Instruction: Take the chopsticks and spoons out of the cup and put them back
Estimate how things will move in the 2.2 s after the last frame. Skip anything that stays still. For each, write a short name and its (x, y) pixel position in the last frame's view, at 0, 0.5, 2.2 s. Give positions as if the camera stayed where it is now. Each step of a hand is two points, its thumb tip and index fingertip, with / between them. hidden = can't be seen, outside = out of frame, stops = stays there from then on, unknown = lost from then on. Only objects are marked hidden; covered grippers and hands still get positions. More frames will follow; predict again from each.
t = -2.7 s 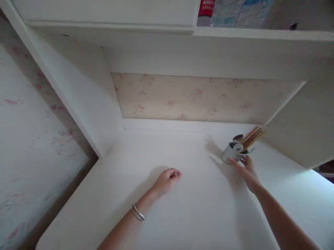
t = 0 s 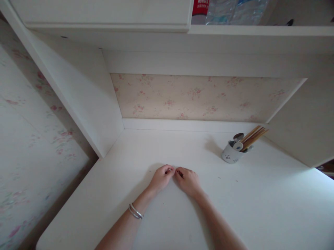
perforated metal cup: (232, 152) (232, 152) (166, 177)
white ceramic spoon: (238, 147) (238, 147) (163, 158)
left hand: (175, 170)/(176, 171) (175, 170)/(176, 171) (155, 153)/(167, 157)
right hand: (176, 172)/(175, 174) (177, 172)/(174, 175) (167, 170)/(164, 169)

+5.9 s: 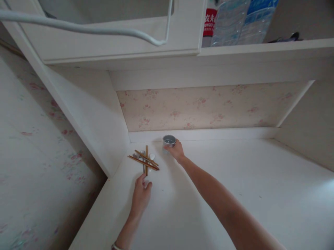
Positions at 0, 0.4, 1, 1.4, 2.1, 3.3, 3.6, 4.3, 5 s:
white ceramic spoon: (151, 158) (151, 158) (151, 158) (151, 158) (151, 158) (151, 158) (151, 158) (152, 159) (169, 192)
metal spoon: hidden hidden hidden hidden hidden (140, 152) (140, 152) (145, 168) (150, 182)
metal spoon: hidden hidden hidden hidden hidden (137, 154) (137, 154) (149, 167) (159, 179)
left hand: (149, 182)/(145, 175) (149, 183)/(146, 173) (149, 181)/(147, 173) (192, 188)/(194, 188) (197, 191)/(197, 194) (193, 191)/(195, 195) (188, 186)/(189, 189) (155, 161)/(153, 156) (173, 196)/(169, 183)

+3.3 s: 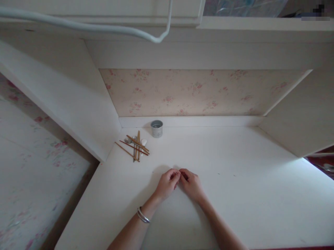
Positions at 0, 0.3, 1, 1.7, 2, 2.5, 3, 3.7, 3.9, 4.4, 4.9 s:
perforated metal cup: (157, 128) (157, 128) (157, 128) (157, 128) (157, 128) (157, 128) (157, 129) (188, 157) stops
wooden chopstick: (126, 151) (126, 151) (126, 151) (126, 151) (129, 158) (133, 169) (130, 181) (131, 180) (131, 180) (131, 180) (125, 174)
wooden chopstick: hidden hidden hidden (157, 161) (150, 169) stops
white ceramic spoon: (144, 144) (144, 144) (144, 144) (159, 173) (158, 176) stops
metal spoon: (130, 140) (130, 140) (137, 153) (144, 165) (145, 170) stops
metal spoon: (127, 142) (127, 142) (140, 153) (150, 163) (146, 169) stops
left hand: (180, 173)/(181, 175) (175, 169)/(177, 171) (147, 146)/(145, 141) (162, 177)/(160, 165) unknown
right hand: (180, 174)/(177, 173) (181, 172)/(178, 173) (180, 172)/(178, 174) (182, 179)/(178, 180) (181, 176)/(178, 179) (165, 145)/(165, 136) (158, 132)/(159, 130) (195, 164)/(192, 162) (194, 166)/(192, 164) (200, 178)/(199, 170) (200, 183)/(198, 178)

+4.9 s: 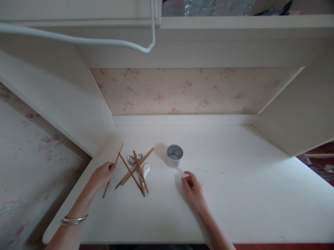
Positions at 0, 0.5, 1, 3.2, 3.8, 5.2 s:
wooden chopstick: (114, 169) (154, 130) (173, 137) (171, 144) stops
wooden chopstick: (141, 172) (141, 172) (141, 172) (137, 169) (184, 130) (174, 146)
left hand: (115, 164)/(115, 168) (156, 132)/(155, 132) (172, 139)/(173, 140) (173, 178)/(170, 177) (170, 181)/(171, 181) (143, 178)/(145, 177)
right hand: (184, 178)/(183, 174) (184, 178)/(183, 173) (184, 177)/(182, 174) (139, 167)/(139, 167) (185, 128)/(182, 130) (172, 165)/(184, 144)

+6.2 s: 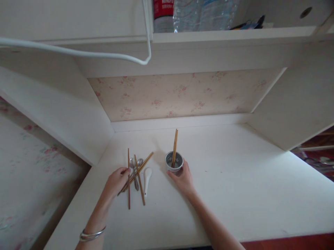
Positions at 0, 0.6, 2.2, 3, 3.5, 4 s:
perforated metal cup: (174, 163) (174, 164) hidden hidden (176, 169) (174, 170)
wooden chopstick: (129, 178) (166, 134) (173, 152) stops
wooden chopstick: (140, 180) (140, 180) (140, 180) (133, 164) (189, 135) (175, 155)
left hand: (130, 169)/(130, 172) (167, 136)/(166, 134) unknown
right hand: (170, 172)/(178, 157) (170, 172)/(178, 157) (141, 178)/(138, 175) (136, 170)/(135, 159) (188, 139)/(188, 136) (177, 153)/(174, 155)

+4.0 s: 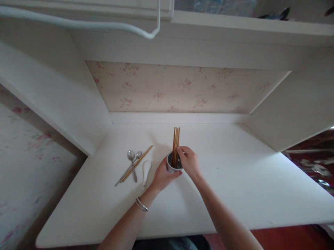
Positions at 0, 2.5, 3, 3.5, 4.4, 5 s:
wooden chopstick: (136, 163) (173, 137) (173, 147) stops
left hand: (182, 173)/(175, 156) (172, 141)/(173, 141) (174, 153)/(176, 152) (179, 162)/(176, 148) (179, 172)/(177, 160) (178, 178)/(173, 157)
right hand: (179, 147)/(175, 150) (172, 171)/(180, 155) (172, 171)/(179, 155) (172, 170)/(178, 156) (169, 170)/(165, 164) unknown

